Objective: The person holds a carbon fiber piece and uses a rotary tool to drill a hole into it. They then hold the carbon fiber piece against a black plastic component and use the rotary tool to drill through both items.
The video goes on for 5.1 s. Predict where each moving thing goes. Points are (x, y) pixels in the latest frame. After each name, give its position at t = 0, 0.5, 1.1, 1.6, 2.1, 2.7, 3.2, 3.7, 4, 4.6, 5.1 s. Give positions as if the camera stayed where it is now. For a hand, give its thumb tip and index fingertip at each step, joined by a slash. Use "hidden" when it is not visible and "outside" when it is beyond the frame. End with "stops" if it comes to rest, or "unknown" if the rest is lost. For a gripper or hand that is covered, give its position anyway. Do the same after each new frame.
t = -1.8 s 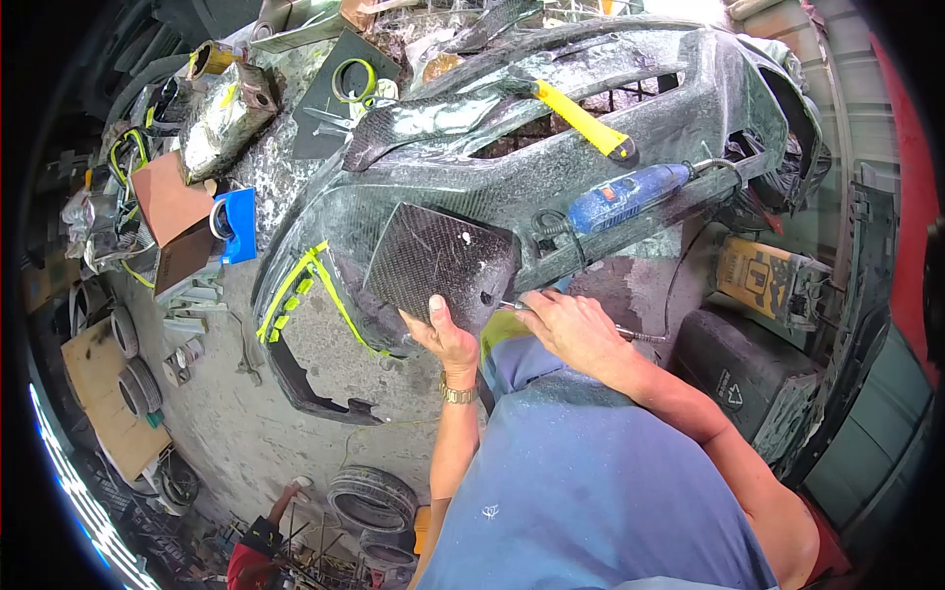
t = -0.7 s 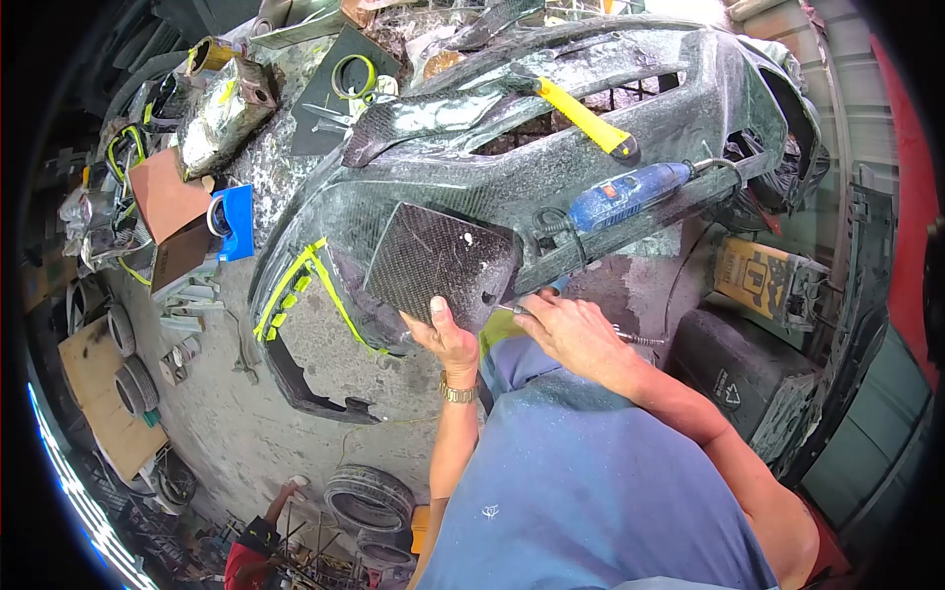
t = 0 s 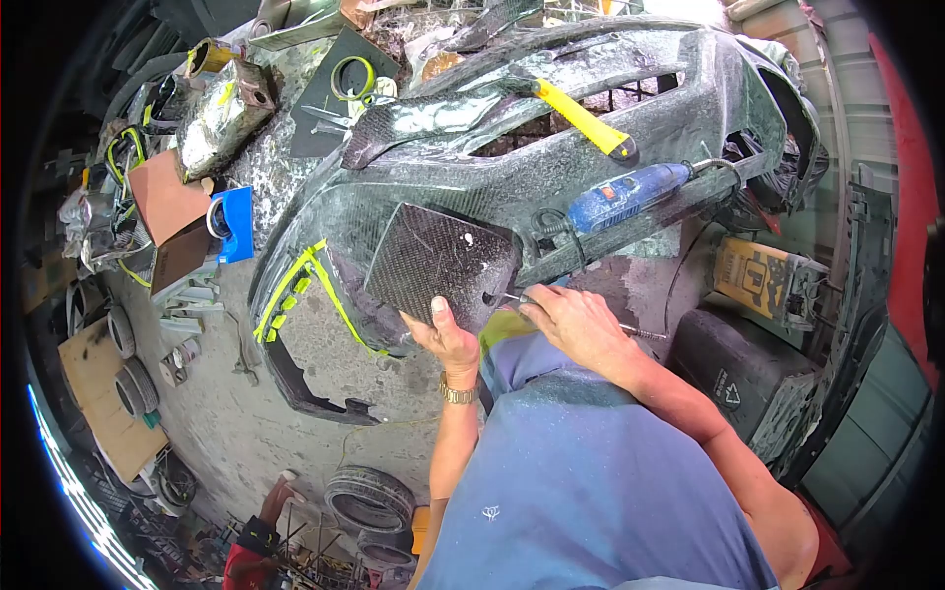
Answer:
curved carbon fiber piece: (444, 264) (446, 264) (444, 265) (444, 265) (446, 265) (469, 280) (485, 278) (513, 287) (513, 280) (514, 274) (514, 271)
rotary tool handpiece with flexible shaft: (571, 314) (570, 318) (568, 320) (568, 320) (568, 318) (577, 278) (585, 319) (587, 272) (616, 287) stops
left hand: (435, 297)/(400, 275) (436, 298)/(401, 275) (435, 298)/(400, 276) (433, 300)/(404, 276) (434, 299)/(400, 276) (406, 290)/(431, 262) (426, 287)/(421, 266) (493, 299)/(500, 272) (494, 303)/(478, 292) (492, 299)/(478, 284) (494, 296)/(478, 285)
right hand: (529, 312)/(538, 303) (526, 317)/(539, 307) (527, 318)/(534, 306) (527, 318)/(535, 307) (527, 317)/(534, 308) (537, 297)/(540, 285) (546, 325)/(554, 313) (558, 299)/(552, 275) (596, 286)/(602, 265) (566, 289)/(584, 280) (563, 283)/(580, 274)

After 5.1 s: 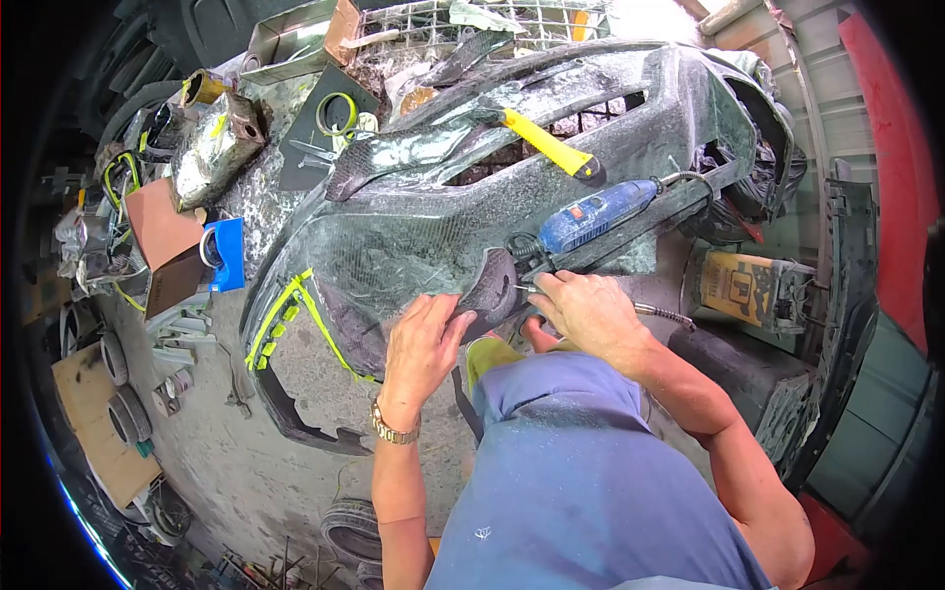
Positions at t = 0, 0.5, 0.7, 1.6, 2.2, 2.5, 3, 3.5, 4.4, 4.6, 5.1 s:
curved carbon fiber piece: (487, 292) (487, 292) (488, 291) (488, 291) (489, 289) (488, 288) (489, 288) (489, 289) (493, 301) (491, 307) (490, 319)
rotary tool handpiece with flexible shaft: (588, 299) (587, 295) (589, 298) (589, 296) (587, 301) (586, 301) (589, 290) (589, 286) (596, 282) (585, 295) (587, 311)
right hand: (536, 302)/(552, 292) (539, 299)/(553, 292) (537, 302)/(553, 294) (540, 300)/(555, 292) (539, 305)/(553, 296) (539, 306)/(551, 296) (538, 296)/(552, 287) (539, 293)/(552, 285) (562, 293)/(557, 283) (546, 307)/(541, 298) (550, 329)/(553, 321)

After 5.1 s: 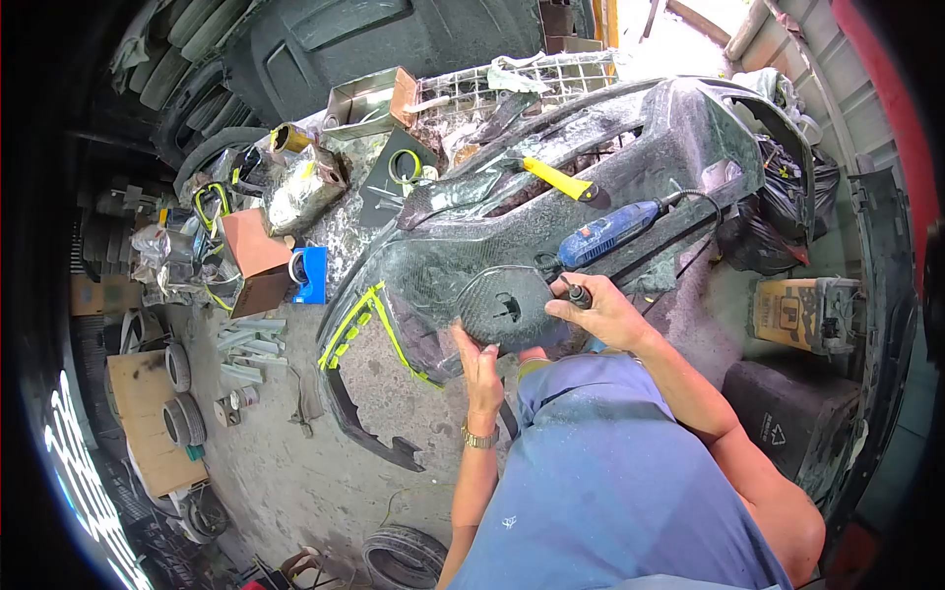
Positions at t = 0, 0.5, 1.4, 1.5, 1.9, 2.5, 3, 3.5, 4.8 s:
curved carbon fiber piece: (509, 308) (540, 339) (527, 328) (511, 303) (514, 288) (522, 290) (463, 315) (458, 320) (449, 317)
rotary tool handpiece with flexible shaft: (577, 295) (592, 290) (606, 261) (620, 256) (581, 322) (593, 341) (591, 353) (568, 342) (535, 363)
left hand: (491, 344)/(457, 315) (480, 280)/(497, 284) (476, 309)/(485, 314) (463, 319)/(465, 322) (478, 323)/(471, 316) (506, 349)/(495, 359) (483, 360)/(476, 364) (483, 354)/(454, 350) (440, 322)/(417, 313)
right hand: (545, 307)/(553, 306) (560, 310)/(562, 314) (569, 280)/(565, 275) (584, 269)/(584, 259) (565, 331)/(563, 312) (563, 347)/(568, 333) (555, 359)/(556, 345) (533, 348)/(541, 337) (499, 359)/(514, 352)

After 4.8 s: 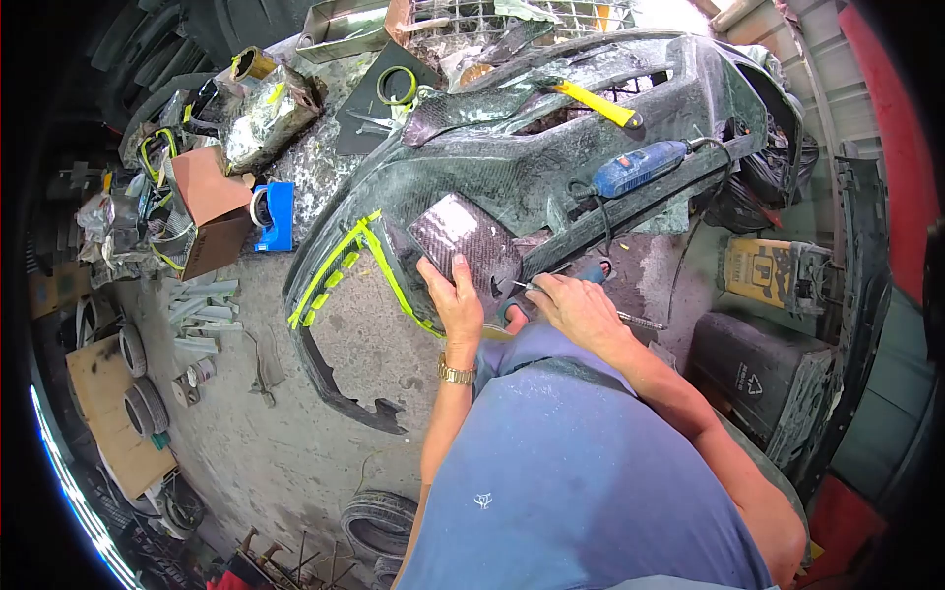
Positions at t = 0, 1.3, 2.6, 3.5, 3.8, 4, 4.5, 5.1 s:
left hand: (459, 257)/(424, 248) (460, 255)/(431, 245) (459, 254)/(431, 248) (469, 247)/(446, 247) stops

